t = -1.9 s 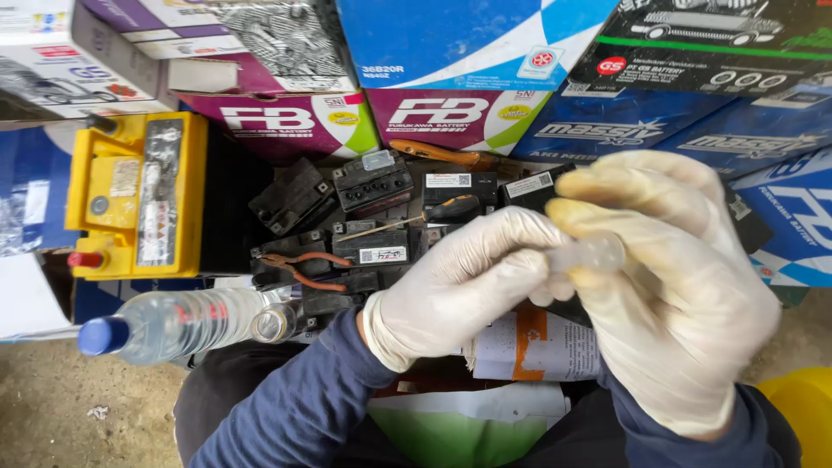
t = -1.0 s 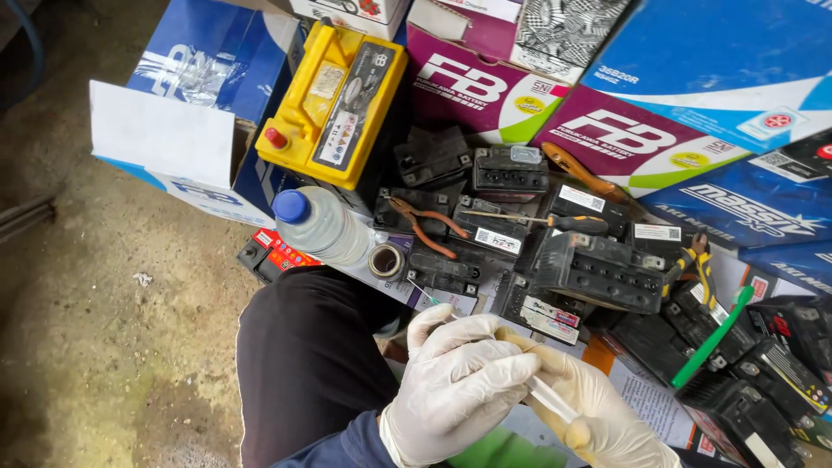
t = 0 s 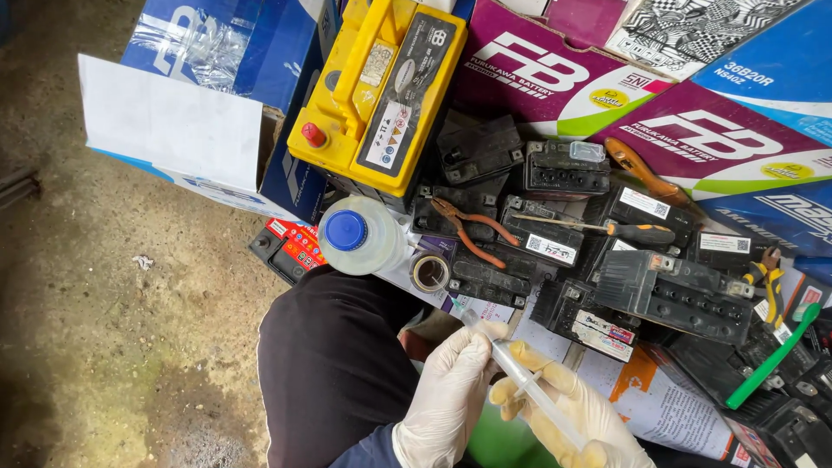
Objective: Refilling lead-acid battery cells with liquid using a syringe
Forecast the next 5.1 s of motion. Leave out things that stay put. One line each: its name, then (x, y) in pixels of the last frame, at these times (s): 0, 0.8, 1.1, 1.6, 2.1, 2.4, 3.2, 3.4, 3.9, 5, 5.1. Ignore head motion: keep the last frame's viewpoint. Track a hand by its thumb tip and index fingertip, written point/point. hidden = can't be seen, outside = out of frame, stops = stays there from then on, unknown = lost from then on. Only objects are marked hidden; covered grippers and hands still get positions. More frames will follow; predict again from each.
clear plastic syringe: (520, 374) (509, 354) (508, 349) (499, 333) (490, 323) (489, 320) outside outside outside outside outside
left hand: (482, 337)/(505, 333) (471, 326)/(495, 317) (470, 322)/(493, 310) (470, 318)/(492, 304) (471, 314)/(492, 303) (473, 314)/(496, 304) outside/(827, 446) outside outside (816, 320)/(821, 293) (821, 318)/(823, 298)
right hand: (602, 449)/(514, 349) (575, 408)/(507, 337) (570, 394)/(524, 336) (559, 372)/(504, 324) (543, 351)/(512, 327) (536, 331)/(509, 316) outside outside outside outside outside

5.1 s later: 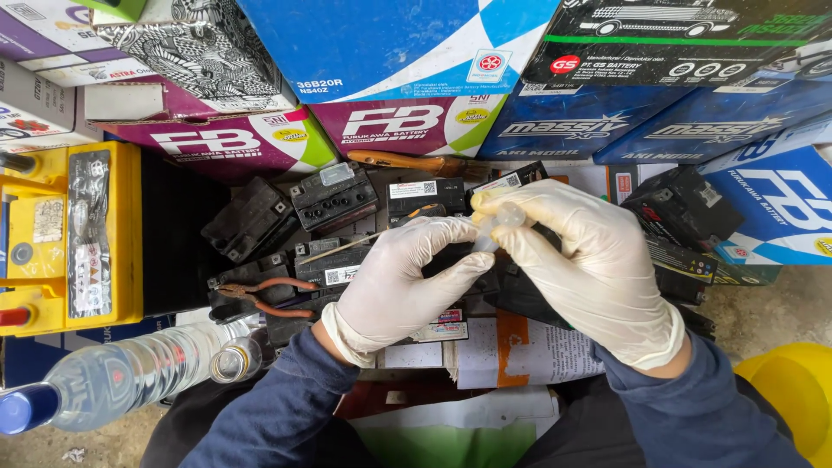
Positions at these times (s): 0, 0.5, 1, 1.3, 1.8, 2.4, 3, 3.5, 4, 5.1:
clear plastic syringe: (494, 230) (474, 228) (477, 225) (475, 223) (482, 221) (481, 219) (478, 221) (483, 228) (487, 228) (512, 226)
left hand: (487, 259)/(489, 237) (481, 261)/(487, 243) (478, 260)/(478, 245) (478, 259)/(481, 242) (478, 262)/(487, 248) (478, 257)/(486, 245) (482, 248)/(493, 242) (470, 223)/(484, 269) (480, 229)/(488, 272) (488, 239)/(511, 265)
right hand: (502, 222)/(485, 214) (482, 223)/(466, 207) (476, 213)/(467, 200) (477, 214)/(471, 197) (488, 203)/(478, 189) (482, 196)/(475, 189) (477, 203)/(473, 192) (486, 223)/(471, 204) (484, 218)/(476, 200) (517, 203)/(514, 190)

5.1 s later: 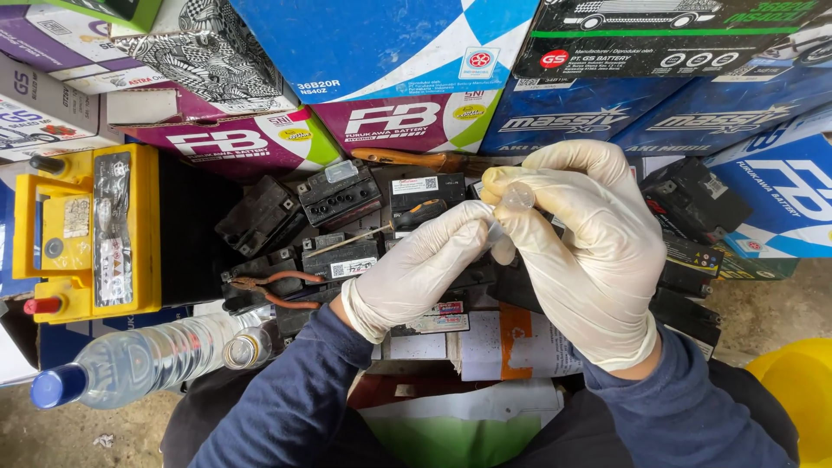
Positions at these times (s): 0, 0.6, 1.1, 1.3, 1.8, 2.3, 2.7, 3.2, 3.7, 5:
clear plastic syringe: (504, 217) (500, 219) (504, 219) (503, 216) (502, 230) (461, 452) outside (294, 438) (286, 432) (281, 398)
left hand: (481, 230)/(506, 255) (478, 231)/(506, 251) (484, 233)/(512, 256) (479, 236)/(492, 247) (485, 245)/(513, 224) (431, 425)/(462, 403) (323, 452)/(314, 450) (257, 427)/(282, 401) (271, 396)/(308, 381) (267, 380)/(296, 364)
right hand: (507, 194)/(506, 182) (505, 192)/(499, 184) (500, 201)/(498, 189) (501, 205)/(499, 187) (496, 229)/(494, 204) outside/(453, 294) outside/(312, 396) outside/(317, 396) outside/(280, 411) (278, 441)/(282, 385)

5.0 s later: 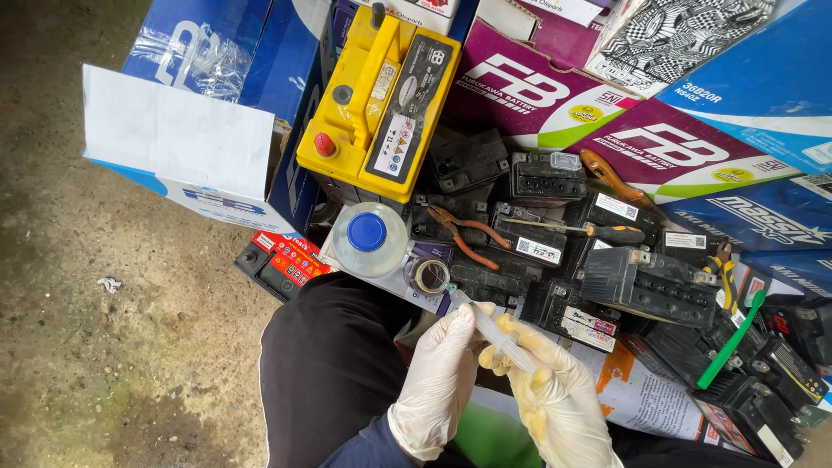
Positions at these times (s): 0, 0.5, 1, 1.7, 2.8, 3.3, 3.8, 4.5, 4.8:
clear plastic syringe: (495, 334) (483, 322) (489, 324) outside outside outside (822, 278) outside outside
left hand: (467, 311)/(494, 310) (462, 308)/(489, 306) (471, 309)/(498, 310) (784, 353)/(778, 358) (762, 257)/(772, 252) (791, 273)/(800, 259) (821, 264)/(826, 260) outside/(824, 297) outside/(816, 300)
right hand: (543, 374)/(501, 323) (520, 350)/(501, 317) (521, 350)/(499, 324) outside outside outside outside outside/(823, 244) outside

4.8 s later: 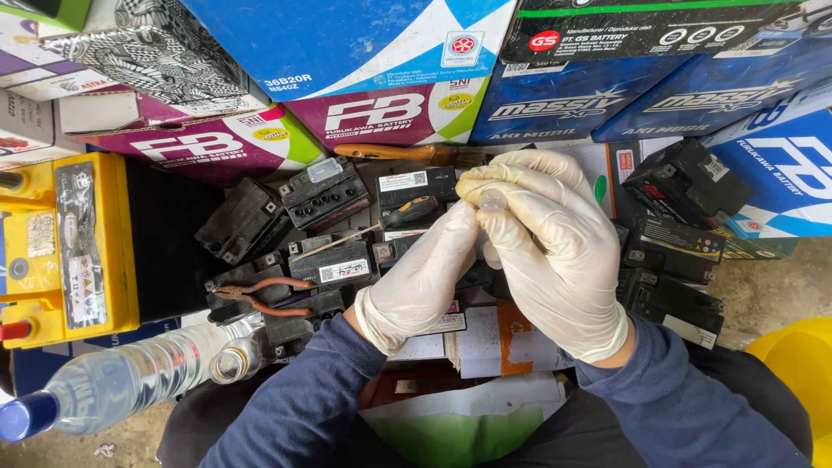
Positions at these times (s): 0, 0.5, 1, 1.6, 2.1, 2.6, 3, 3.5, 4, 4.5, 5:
clear plastic syringe: (487, 216) (497, 210) (501, 208) (497, 210) (483, 210) (485, 214) (488, 221) (530, 227) (528, 231) (546, 215) (532, 219)
left hand: (477, 213)/(495, 253) (479, 213)/(527, 199) (487, 221)/(517, 202) (490, 222)/(502, 232) (461, 230)/(481, 264) (478, 207)/(481, 251) (479, 219)/(510, 244) (494, 243)/(526, 270) (485, 241)/(521, 271) (494, 234)/(553, 230) (489, 237)/(537, 244)
right hand: (487, 201)/(473, 187) (496, 198)/(484, 182) (494, 197)/(484, 179) (494, 197)/(485, 182) (481, 195)/(469, 186) (480, 204)/(468, 191) (487, 216)/(474, 200) (538, 212)/(525, 193) (534, 217)/(522, 202) (563, 170)/(547, 160) (545, 189)/(530, 182)

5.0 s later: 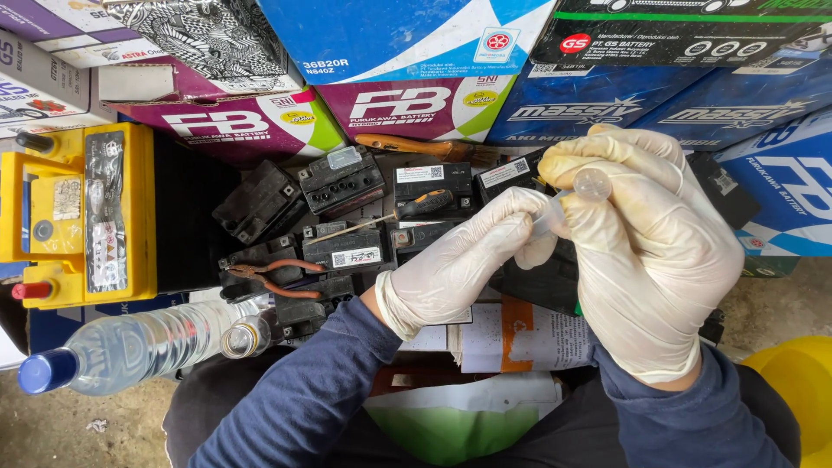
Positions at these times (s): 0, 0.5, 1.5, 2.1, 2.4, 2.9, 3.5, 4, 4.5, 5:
clear plastic syringe: (562, 209) (582, 259) (420, 397) (387, 365) (313, 402) (317, 403) (301, 386) (299, 377) (298, 367) (297, 358)
left hand: (519, 223)/(561, 236) (530, 268)/(579, 283) (295, 459)/(311, 435) (218, 459)/(219, 458) (280, 390)/(317, 365) (269, 381)/(302, 356) (268, 372)/(302, 347) (256, 368)/(291, 344) (260, 361)/(293, 339) (261, 361)/(294, 339)
right hand: (580, 178)/(561, 173) (603, 248)/(599, 221) (432, 311)/(415, 313) (378, 333)/(354, 346) (342, 414)/(314, 374) (338, 419)/(316, 375) (320, 424)/(307, 374) (319, 404)/(323, 349) (320, 385)/(318, 349) (340, 365)/(334, 346)

